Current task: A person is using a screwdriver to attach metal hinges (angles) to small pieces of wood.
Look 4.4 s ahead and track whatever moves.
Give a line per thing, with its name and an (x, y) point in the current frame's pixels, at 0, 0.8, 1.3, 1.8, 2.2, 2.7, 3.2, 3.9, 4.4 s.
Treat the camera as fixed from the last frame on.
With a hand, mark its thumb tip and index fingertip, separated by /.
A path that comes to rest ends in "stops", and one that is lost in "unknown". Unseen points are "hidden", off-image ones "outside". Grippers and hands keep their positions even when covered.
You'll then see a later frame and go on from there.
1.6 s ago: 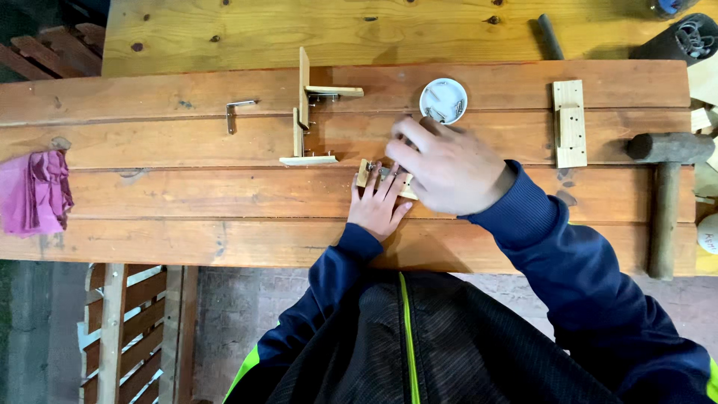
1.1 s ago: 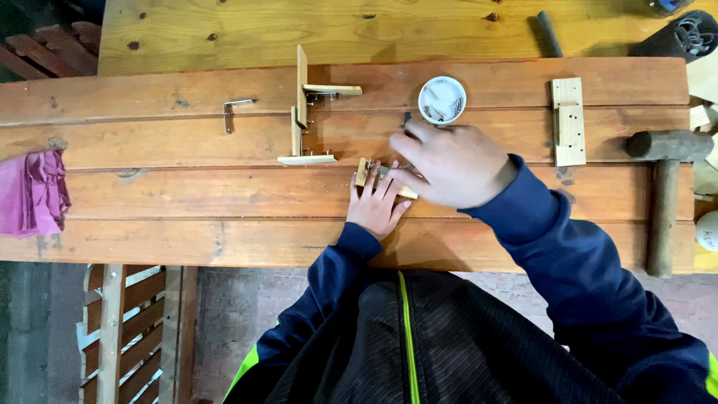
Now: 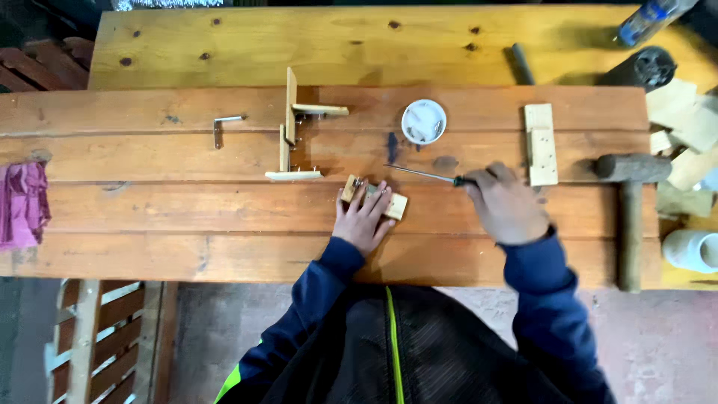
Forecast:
black and green screwdriver: (447, 180) (437, 188) (437, 188) (437, 188) (437, 188) (437, 188) (439, 191) (449, 183) (420, 189)
short wooden plank with holes: (389, 203) (385, 203) (386, 210) (389, 203) (389, 217) (391, 212) (394, 205) (392, 221) (389, 223)
small wooden block: (349, 189) (354, 189) (356, 189) (360, 191) (360, 184) (359, 185) (356, 183) (365, 188) (363, 192)
metal angle bracket: (367, 187) (368, 188) (369, 190) (376, 189) (372, 191) (373, 189) (377, 191) (380, 195) (381, 199)
right hand: (465, 192)/(467, 185) (382, 191)/(393, 193) (387, 199)/(387, 197) (392, 191)/(391, 183) (391, 204)/(381, 192) (433, 140)/(431, 128) (459, 217)/(467, 199) (441, 174)/(451, 158) (418, 176)/(431, 169)

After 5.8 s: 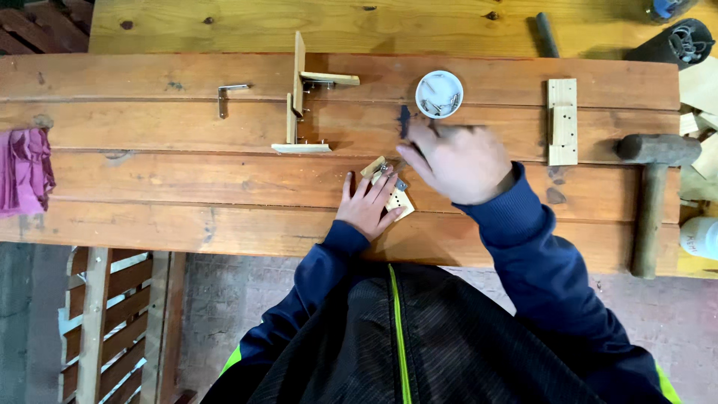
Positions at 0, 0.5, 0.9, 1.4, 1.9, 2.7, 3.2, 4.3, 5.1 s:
black and green screwdriver: (415, 153) (404, 159) (404, 159) (401, 154) (399, 153) (412, 155) (414, 155) (441, 171) (441, 171)
right hand: (406, 146)/(423, 143) (402, 161)/(404, 151) (407, 157)/(412, 138) (403, 160)/(394, 146) (400, 165)/(394, 143) (418, 172)/(405, 143) (419, 163)/(410, 151) (421, 184)/(428, 169) (412, 152)/(417, 152)

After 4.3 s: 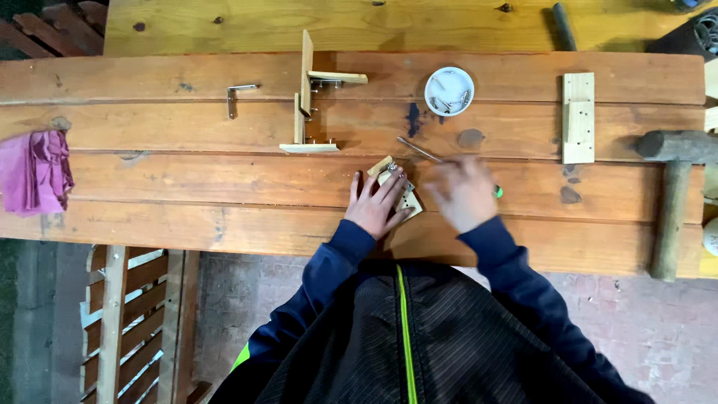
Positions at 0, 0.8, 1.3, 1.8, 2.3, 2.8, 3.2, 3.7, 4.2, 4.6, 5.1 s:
short wooden plank with holes: (407, 200) (407, 201) (399, 192) (402, 189) (536, 134) (544, 112) (544, 112) (555, 101) (565, 98) (565, 98) (569, 89)
small wooden block: (379, 166) (383, 167) (368, 160) (384, 154) (389, 167) (392, 169) (392, 170) (397, 172) stops
metal angle bracket: (398, 175) (397, 171) (394, 151) (399, 140) (399, 143) (396, 143) (395, 143) (395, 146) (398, 151) (397, 152) (395, 156)
stack of drilled wooden planks: (578, 118) (578, 118) (578, 118) (578, 118) (578, 118) (586, 105) (603, 91) (608, 95) (601, 84) (610, 86) (602, 97)
left hand: (411, 210)/(405, 175) (412, 209)/(409, 178) (386, 191)/(362, 163) (378, 177)/(367, 151) (386, 172)/(384, 164) (384, 180)/(385, 170) (383, 182)/(385, 170) (387, 182)/(399, 163) (389, 185)/(402, 167) (400, 189)/(403, 166) (409, 190)/(401, 164)
right hand: (431, 184)/(438, 168) (422, 151)/(427, 151) (449, 120)/(453, 106) (402, 213)/(417, 192) (524, 156)/(554, 143) (564, 128)/(586, 125) (590, 118)/(616, 108) (541, 120)/(564, 111) (591, 103)/(616, 96) (582, 101)/(605, 99) (552, 107)/(573, 104)

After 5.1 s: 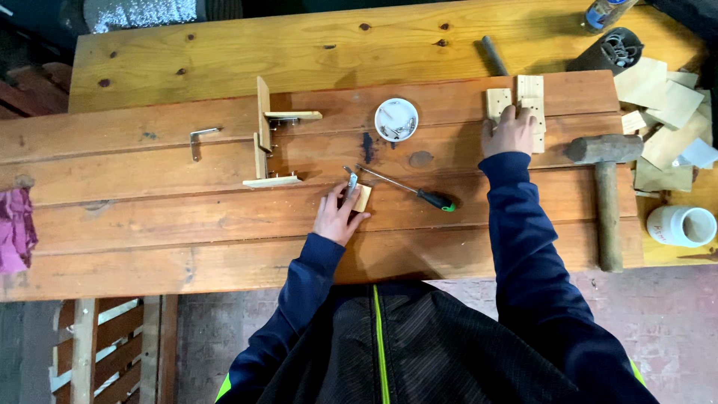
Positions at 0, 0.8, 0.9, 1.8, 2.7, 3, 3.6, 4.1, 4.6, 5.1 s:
black and green screwdriver: (412, 190) (440, 176) (426, 179) (379, 182) (367, 177) (369, 175) (370, 178) (371, 176) (379, 182) (470, 204)
small wooden block: (360, 198) (371, 201) (373, 202) (376, 201) (376, 203) (375, 200) (374, 202) (377, 202) stops
metal angle bracket: (352, 182) (361, 191) (363, 191) (364, 194) stops
left hand: (369, 212)/(359, 188) (357, 194)/(360, 187) (360, 196)/(361, 189) (362, 195)/(361, 192) (357, 190)/(361, 191) (362, 192)/(362, 193) (361, 192)/(362, 190) (364, 192)/(362, 191) (362, 193)/(363, 191) (355, 181)/(349, 181)
right hand: (488, 125)/(505, 121) (433, 185)/(438, 169) (419, 184)/(425, 172) (373, 176)/(379, 165) (351, 190)/(356, 164) (369, 191)/(351, 168) (363, 190)/(355, 165) (364, 179)/(358, 160) (387, 183)/(379, 181) (478, 213)/(486, 208)

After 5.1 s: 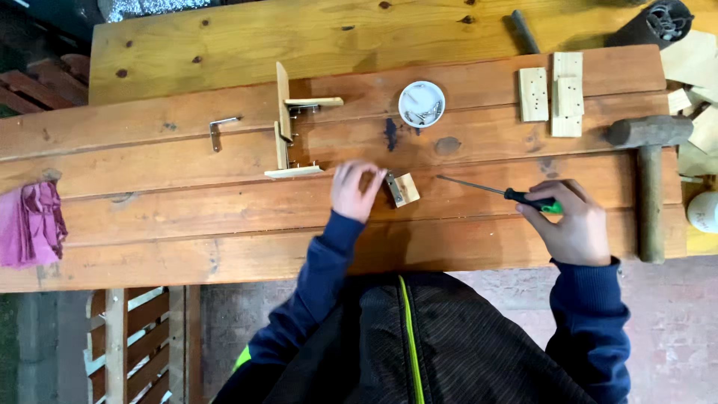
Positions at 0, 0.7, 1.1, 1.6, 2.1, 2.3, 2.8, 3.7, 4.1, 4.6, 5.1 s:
black and green screwdriver: (507, 194) (543, 190) (485, 181) (449, 177) (441, 179) (442, 180) (435, 184) (416, 187) (420, 185) (418, 190) (425, 183)
metal angle bracket: (393, 185) (393, 185) (392, 180) (389, 175) stops
left hand: (385, 170)/(379, 170) (400, 121)/(406, 112) (406, 203)/(405, 189) (406, 191)/(405, 186) stops
right hand: (520, 204)/(529, 199) (540, 197)/(558, 186) (480, 183)/(501, 166) (447, 176)/(460, 158) (440, 178)/(450, 162) (440, 179)/(451, 165) (439, 184)/(450, 167) (432, 190)/(428, 181) (424, 192)/(420, 176) (418, 192)/(425, 181) (432, 191)/(431, 168)

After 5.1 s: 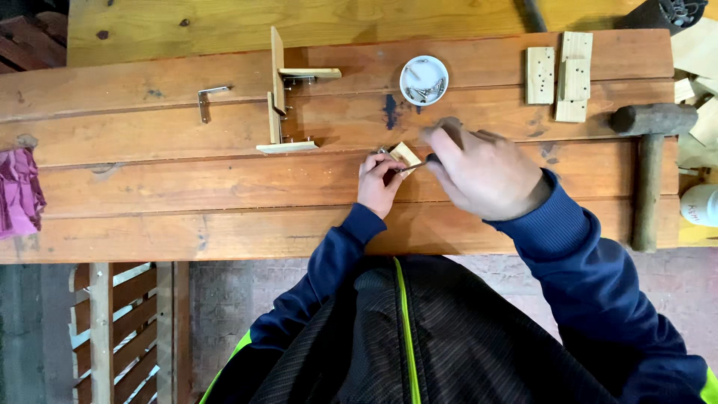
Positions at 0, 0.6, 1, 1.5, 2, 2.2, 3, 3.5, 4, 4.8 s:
black and green screwdriver: (431, 159) (430, 162) (430, 162) (483, 164) (469, 167) (446, 163) (446, 163) (446, 163) (446, 163) hidden
metal angle bracket: (383, 151) (383, 152) (383, 152) (383, 153) (384, 157) (386, 158) (396, 161) (349, 150) (215, 109) (199, 100)
left hand: (401, 172)/(403, 167) (401, 170)/(403, 166) (400, 170)/(406, 164) (406, 170)/(405, 166) (412, 178)/(402, 179) (415, 181)/(403, 180) (397, 164)/(387, 143) (337, 154)/(334, 153) (213, 125)/(203, 124) (206, 120)/(187, 113)
right hand: (435, 170)/(435, 146) (442, 170)/(436, 149) (435, 171)/(433, 151) (502, 167)/(503, 156) (488, 188)/(497, 176) (444, 187)/(455, 174) (423, 103)/(434, 85) (358, 156)/(363, 153) (234, 102)/(233, 102) (221, 53)/(235, 49)

